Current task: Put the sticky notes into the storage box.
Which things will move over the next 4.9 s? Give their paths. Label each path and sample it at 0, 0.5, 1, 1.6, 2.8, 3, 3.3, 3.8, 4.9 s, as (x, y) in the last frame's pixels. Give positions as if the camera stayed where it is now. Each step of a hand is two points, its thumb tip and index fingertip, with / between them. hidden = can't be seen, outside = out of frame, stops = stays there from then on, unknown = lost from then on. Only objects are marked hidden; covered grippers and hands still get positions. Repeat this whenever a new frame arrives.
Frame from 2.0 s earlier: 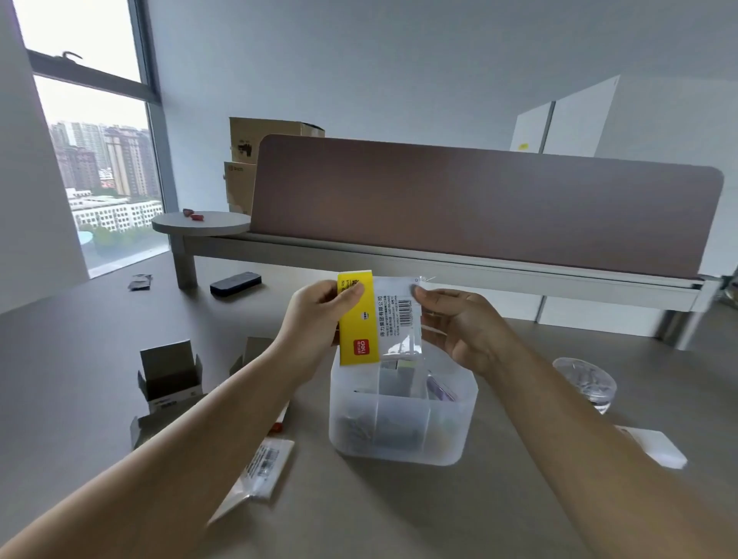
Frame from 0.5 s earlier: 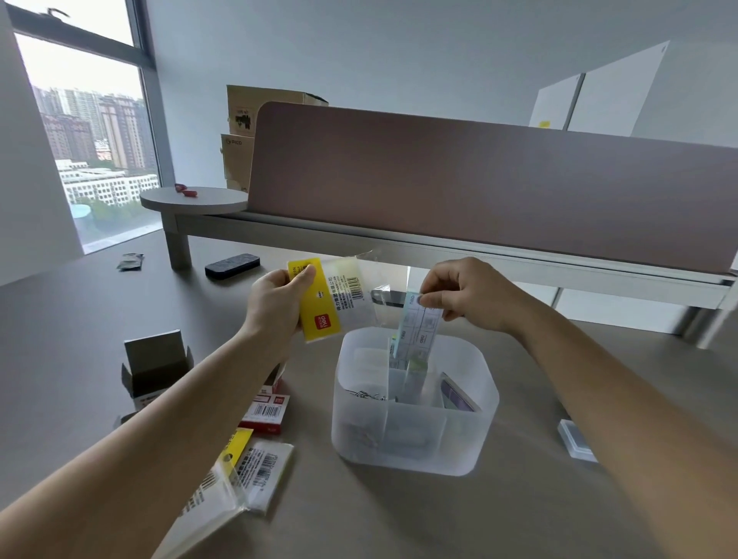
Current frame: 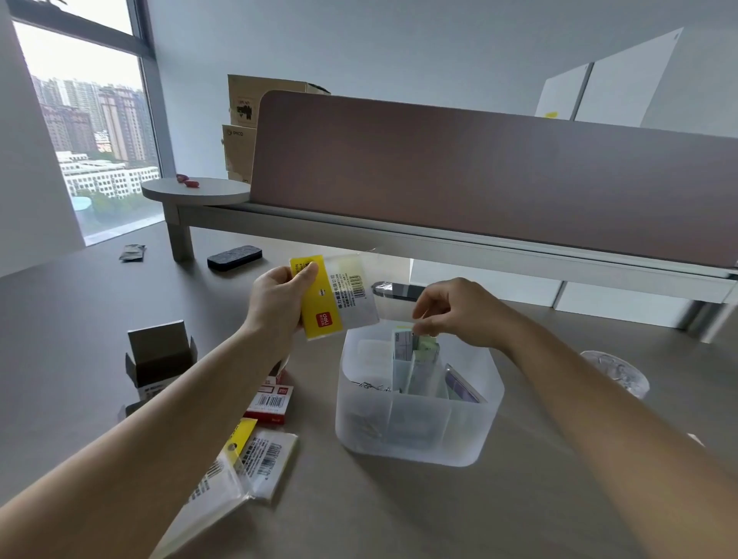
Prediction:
clear sticky note packet with yellow header: (333, 296) (338, 309) (348, 308) (373, 286) (335, 291) (338, 292) (335, 287) (336, 293) (215, 486)
yellow-pink sticky note strips: (352, 290) (355, 301) (367, 302) (391, 282) (433, 309) (427, 330) (420, 324) (420, 336) (419, 349)
left hand: (311, 262)/(317, 267) (316, 272)/(322, 276) (326, 272)/(333, 278) (344, 254)/(351, 257) (311, 259)/(315, 263) (313, 258)/(318, 263) (309, 257)/(315, 261) (310, 261)/(315, 262) (219, 404)/(205, 383)
right hand: (405, 327)/(409, 318) (413, 357)/(410, 342) (415, 329)/(414, 316) (399, 292)/(406, 294) (448, 275)/(445, 282) (431, 290)/(431, 302) (422, 285)/(424, 294) (415, 304)/(417, 309) (430, 453)/(424, 404)

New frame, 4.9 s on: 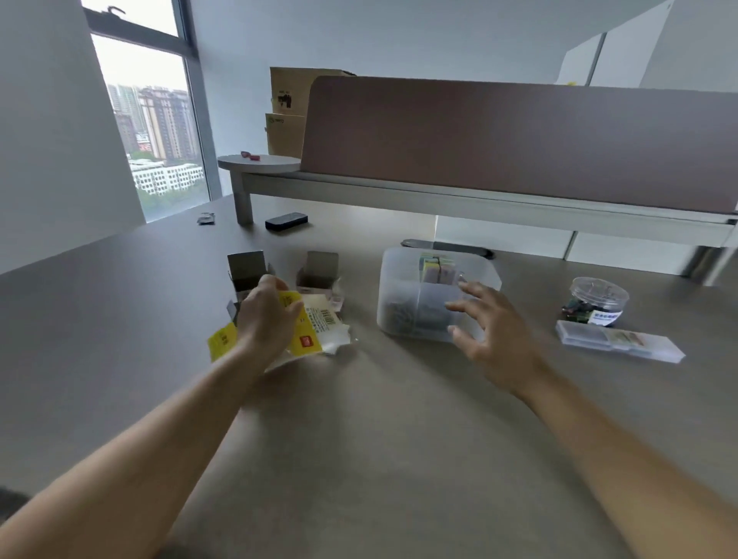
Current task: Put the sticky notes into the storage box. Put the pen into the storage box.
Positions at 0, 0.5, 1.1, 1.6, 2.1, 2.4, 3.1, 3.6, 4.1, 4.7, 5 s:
clear sticky note packet with yellow header: (307, 326) (331, 342) stops
translucent hinged pen case: (619, 341) (619, 341) (575, 342) (522, 367) (460, 355) (447, 348) (453, 349) (471, 367) (465, 354) (456, 342) (457, 341)
bunch of black pen refills: (605, 340) (605, 340) (572, 342) (516, 367) (461, 357) (450, 352) (450, 358) (461, 370) (453, 357) (452, 352) (453, 351)
left hand: (298, 297)/(287, 285) (376, 329)/(365, 297) (483, 426)/(463, 358) (469, 382)/(453, 330) (453, 346)/(447, 332) (440, 337)/(443, 329) (437, 341)/(447, 329) (435, 355)/(451, 322) (432, 350)/(440, 298) (433, 355)/(440, 300) (434, 357)/(439, 298)
right hand: (446, 320)/(442, 293) (506, 389)/(514, 354) (576, 357)/(581, 335) (533, 383)/(524, 355) (482, 373)/(454, 343) (465, 362)/(463, 364) (463, 346)/(451, 326) (490, 333)/(497, 338) (476, 343)/(480, 323) (451, 374)/(461, 348) (450, 373)/(458, 350)

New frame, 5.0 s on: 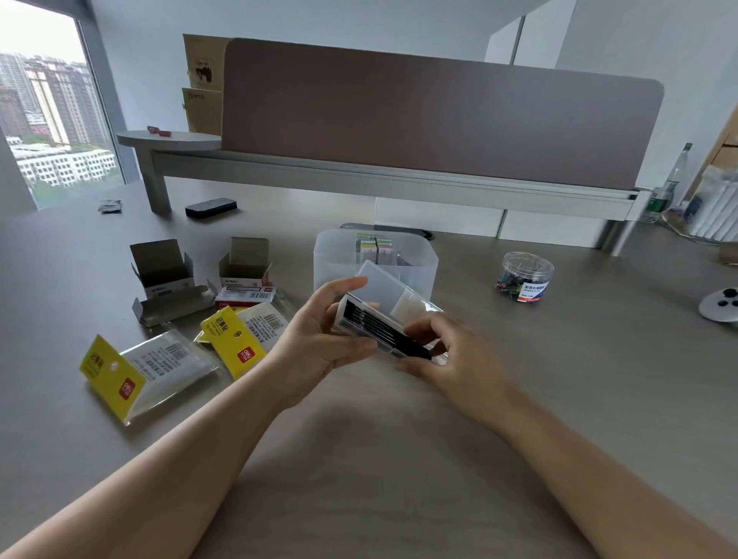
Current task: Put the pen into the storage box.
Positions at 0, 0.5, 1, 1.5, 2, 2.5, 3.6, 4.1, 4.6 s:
translucent hinged pen case: (394, 323) (399, 322) (399, 323) (396, 318) (391, 321) (381, 326) (281, 292) (275, 289) (273, 289)
bunch of black pen refills: (390, 333) (391, 333) (391, 332) (387, 325) (383, 318) (389, 306) (365, 160) (337, 181) (329, 217)
left hand: (372, 341)/(373, 278) (373, 341)/(374, 280) (370, 342)/(370, 282) (368, 339)/(368, 281) (363, 338)/(365, 283) (360, 329)/(362, 275) (241, 297)/(259, 254) (223, 303)/(258, 262) (221, 304)/(256, 264)
right hand: (390, 357)/(396, 332) (387, 352)/(386, 327) (384, 353)/(383, 335) (381, 352)/(393, 347) (375, 347)/(378, 339) (372, 331)/(375, 331) (355, 160)/(347, 174) (324, 184)/(323, 191) (315, 227)/(312, 218)

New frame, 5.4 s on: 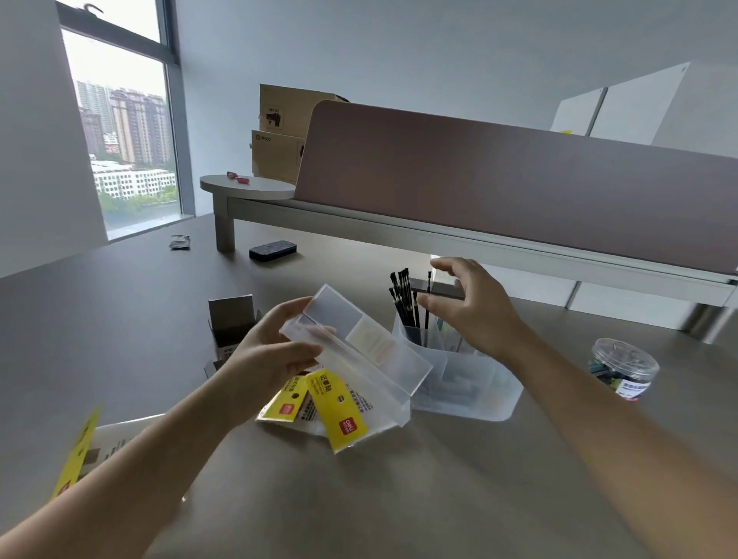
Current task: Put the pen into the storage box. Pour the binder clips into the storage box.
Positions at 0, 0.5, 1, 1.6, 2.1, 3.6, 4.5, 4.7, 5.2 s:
clear sticky note packet with yellow header: (113, 447) (113, 447) (132, 455) (263, 387) (248, 405) stops
translucent hinged pen case: (357, 354) (350, 355) (325, 386) (305, 363) (295, 384) (317, 385) stops
clear round binder clip jar: (622, 372) (622, 372) (622, 372) (622, 372) (622, 372) (550, 423) (521, 456) (535, 467) (511, 451)
clear round jar lid: (626, 356) (626, 356) (626, 356) (626, 356) (626, 356) (576, 408) (548, 433) (570, 445) (554, 437)
colorful binder clips: (615, 379) (615, 379) (615, 379) (615, 379) (615, 379) (540, 433) (514, 470) (526, 478) (505, 466)
left hand: (317, 374)/(327, 305) (301, 392)/(309, 312) (166, 544)/(154, 441) (276, 427)/(250, 347) (263, 448)/(242, 352) (600, 498)/(543, 396) (570, 547)/(540, 449) (574, 554)/(548, 454) (539, 521)/(523, 428)
right hand: (417, 290)/(427, 252) (358, 403)/(376, 315) (336, 422)/(357, 346) (316, 395)/(336, 337) (321, 418)/(330, 341) (571, 444)/(591, 387) (530, 470)/(515, 388) (563, 496)/(537, 410) (544, 475)/(509, 398)

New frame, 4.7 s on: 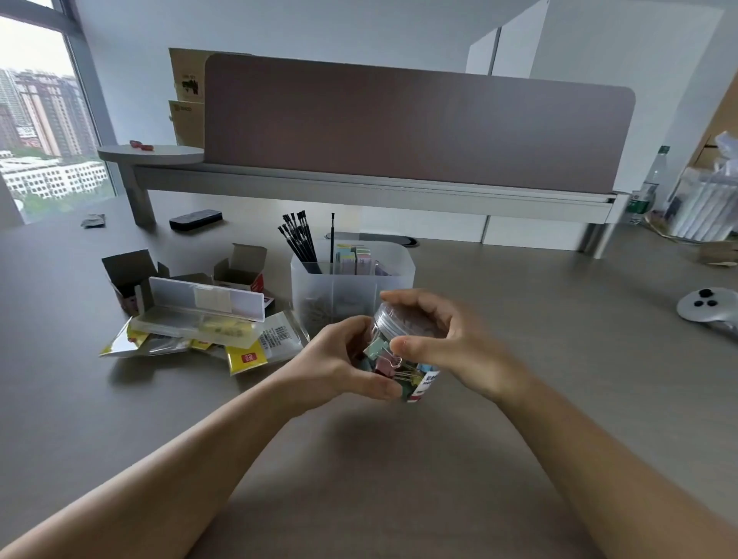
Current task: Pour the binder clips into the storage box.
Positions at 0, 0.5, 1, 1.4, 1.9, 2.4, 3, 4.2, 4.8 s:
clear round binder clip jar: (404, 355) (393, 349) (389, 342) (380, 336) (390, 312) (412, 228) (386, 198) (383, 209) (384, 209)
clear round jar lid: (408, 323) (410, 325) (411, 321) (446, 335) (449, 360) stops
colorful binder clips: (398, 365) (390, 363) (386, 355) (378, 344) (388, 321) (410, 238) (389, 209) (387, 237) (386, 228)
left hand: (400, 397)/(406, 339) (395, 389)/(389, 324) (383, 375)/(384, 326) (370, 367)/(369, 315) (370, 336)/(386, 293) (402, 209)/(400, 224) (380, 196)/(374, 188) (372, 229)/(378, 188) (373, 228)/(377, 187)
right hand: (386, 354)/(376, 297) (385, 348)/(376, 301) (396, 348)/(383, 292) (430, 359)/(437, 301) (417, 290)/(397, 294) (427, 214)/(419, 223) (398, 242)/(398, 227) (397, 265)/(399, 226) (396, 253)/(399, 223)

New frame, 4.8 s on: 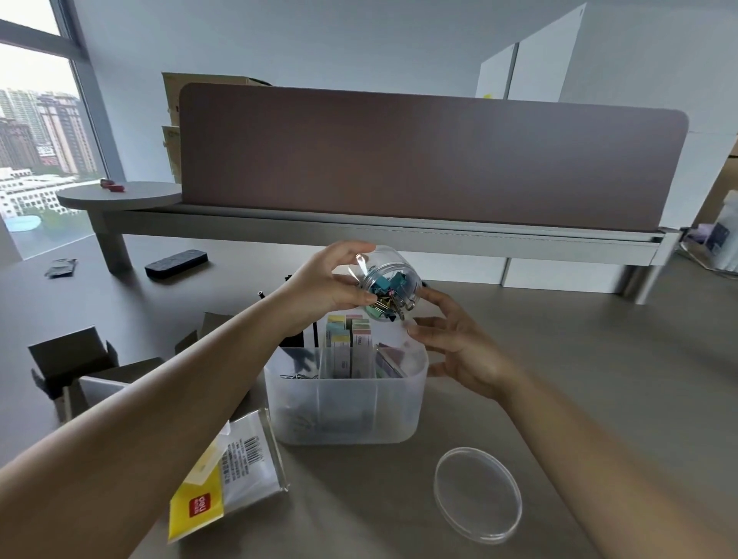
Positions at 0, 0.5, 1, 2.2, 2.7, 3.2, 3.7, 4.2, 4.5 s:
bunch of black pen refills: (294, 339) (294, 339) (294, 339) (294, 339) (294, 339) (294, 339) (294, 339) (264, 333) (262, 375)
clear round binder clip jar: (386, 281) (383, 283) (384, 282) (401, 270) (501, 358) (513, 403) stops
colorful binder clips: (390, 295) (388, 309) (385, 313) (393, 342) (393, 342) (393, 342) (393, 342) (391, 326) (402, 337)
left hand: (373, 298)/(378, 244) (370, 307)/(378, 247) (373, 308)/(384, 246) (391, 278)/(383, 231) (431, 334)/(413, 293) (324, 399)/(310, 346) (304, 384)/(256, 309) (310, 421)/(267, 298) (332, 480)/(280, 311)
right hand: (403, 330)/(406, 287) (414, 304)/(403, 294) (418, 294)/(401, 296) (428, 276)/(412, 275) (513, 329)/(507, 353) (494, 366)/(513, 333) (402, 399)/(403, 372) (408, 403)/(410, 376) (404, 438)/(401, 365)

